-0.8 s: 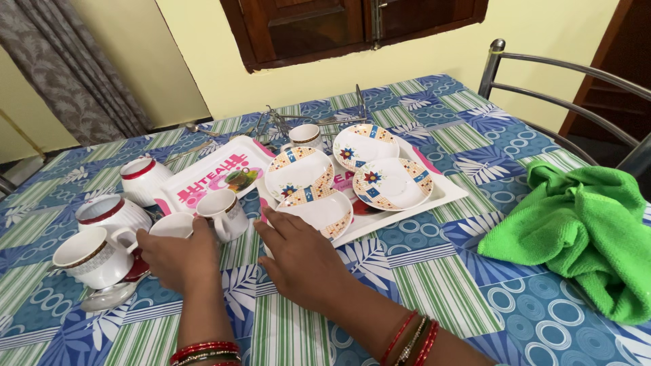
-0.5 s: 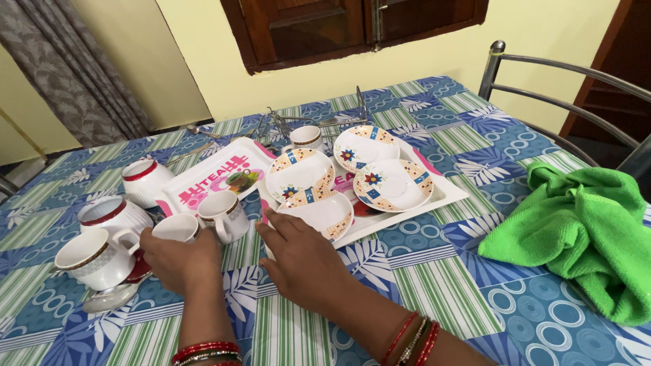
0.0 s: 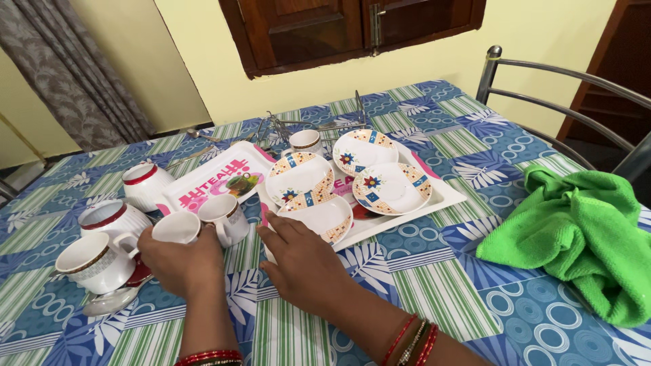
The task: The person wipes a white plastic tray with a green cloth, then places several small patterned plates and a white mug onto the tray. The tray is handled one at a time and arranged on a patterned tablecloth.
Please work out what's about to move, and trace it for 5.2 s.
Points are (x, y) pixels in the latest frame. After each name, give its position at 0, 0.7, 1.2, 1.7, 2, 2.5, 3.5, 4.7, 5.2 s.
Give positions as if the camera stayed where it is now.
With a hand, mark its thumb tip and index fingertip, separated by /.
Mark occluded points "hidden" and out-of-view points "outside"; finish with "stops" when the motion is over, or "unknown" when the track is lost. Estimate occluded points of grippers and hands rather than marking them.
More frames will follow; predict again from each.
small white cup with gold rim: (177, 233) (172, 212) (232, 198) (254, 199) (287, 187) (303, 174) (303, 146) (301, 153) (306, 155)
left hand: (211, 224)/(149, 231) (209, 205)/(140, 204) (263, 195)/(213, 179) (277, 198)/(238, 180) (296, 200)/(268, 176) (316, 190)/(298, 162) (318, 155)/(293, 138) (314, 162)/(294, 141) (321, 167)/(296, 146)
right hand: (265, 269)/(261, 227) (267, 267)/(263, 227) (268, 261)/(274, 201) (276, 247)/(288, 195) (300, 219)/(318, 176) (319, 193)/(324, 159) (319, 152)/(322, 138) (322, 169)/(320, 137) (326, 165)/(324, 138)

